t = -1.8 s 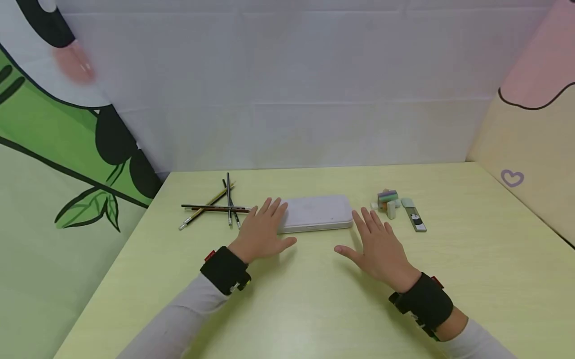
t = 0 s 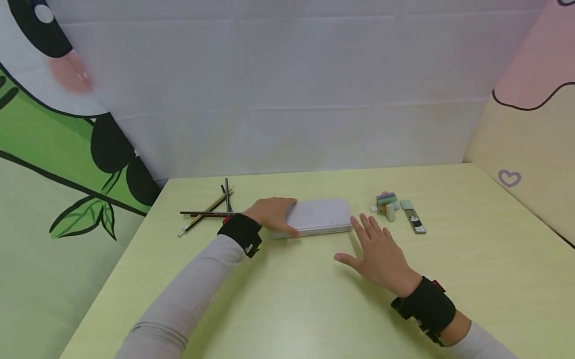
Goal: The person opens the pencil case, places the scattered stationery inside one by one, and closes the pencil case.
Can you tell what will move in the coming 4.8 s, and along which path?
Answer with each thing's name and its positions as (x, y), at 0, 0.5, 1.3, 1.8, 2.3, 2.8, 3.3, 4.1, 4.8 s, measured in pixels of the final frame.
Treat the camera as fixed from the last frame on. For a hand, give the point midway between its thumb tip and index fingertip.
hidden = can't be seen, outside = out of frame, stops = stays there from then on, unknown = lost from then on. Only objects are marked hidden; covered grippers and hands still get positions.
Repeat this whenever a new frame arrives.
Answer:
white plastic pencil case: (311, 216) (311, 217) (315, 212) (317, 204) (321, 197) (329, 196) (336, 200) (349, 209) (356, 216)
left hand: (290, 216) (291, 218) (292, 213) (293, 211) (298, 209) (306, 212) (312, 217) (323, 226) (331, 233)

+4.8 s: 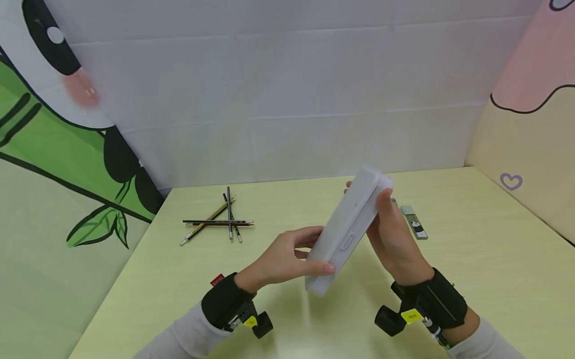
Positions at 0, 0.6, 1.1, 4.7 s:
white plastic pencil case: (349, 230) (353, 239) (354, 246) (345, 249)
left hand: (325, 246) (334, 256) (336, 263) (310, 260)
right hand: (355, 185) (353, 187) (347, 196) (374, 195)

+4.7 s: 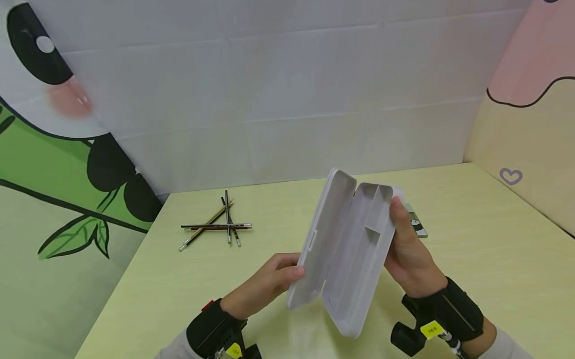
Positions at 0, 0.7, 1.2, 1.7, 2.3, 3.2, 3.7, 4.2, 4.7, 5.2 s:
white plastic pencil case: (343, 251) (343, 253) (341, 254) (339, 253) (338, 253) (336, 252) (334, 257) (326, 258) (330, 268) (335, 279)
left hand: (307, 263) (301, 268) (296, 256) (288, 250) (283, 246) (279, 240) (276, 241) (272, 240) (275, 251) (281, 257)
right hand: (371, 196) (376, 200) (378, 200) (380, 197) (383, 197) (384, 201) unknown

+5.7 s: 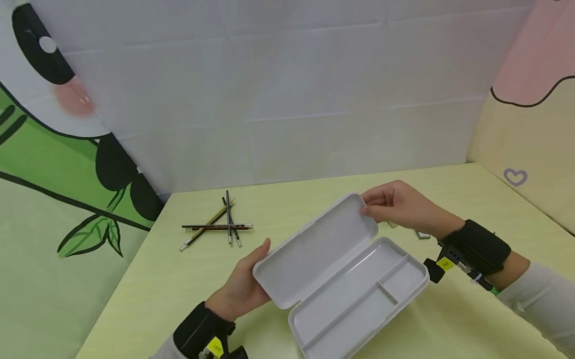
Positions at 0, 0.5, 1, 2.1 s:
white plastic pencil case: (338, 275) (333, 256) (335, 208) hidden
left hand: (276, 245) (264, 224) (269, 193) unknown
right hand: (349, 210) (356, 197) (362, 171) unknown

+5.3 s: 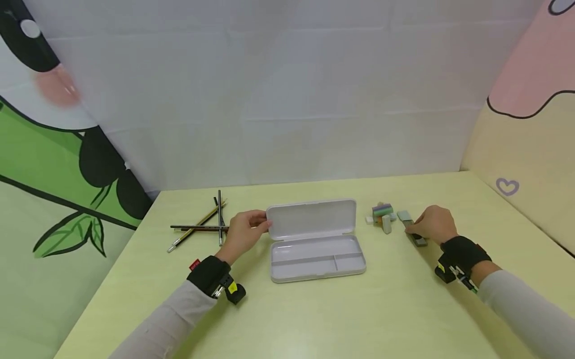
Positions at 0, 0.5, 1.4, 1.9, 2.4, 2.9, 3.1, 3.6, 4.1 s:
mint green panda lead refill box: (412, 227) (419, 210) (364, 214) (324, 235) (311, 254) (311, 263) (310, 264) stops
right hand: (402, 230) (409, 212) (356, 216) (318, 239) (303, 258) (301, 266) stops

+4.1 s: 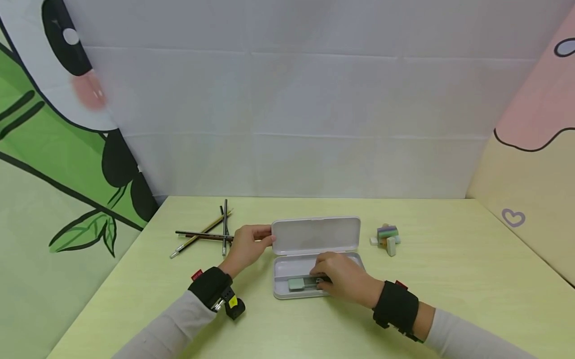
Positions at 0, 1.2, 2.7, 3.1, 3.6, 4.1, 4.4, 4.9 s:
purple and green striped eraser: (387, 231) (387, 231) (386, 230) (386, 212) (365, 225) (338, 247) (324, 262) (316, 284)
right hand: (305, 281) (330, 254) (374, 229) (375, 214) (355, 226) (329, 246) (315, 261) (306, 281)

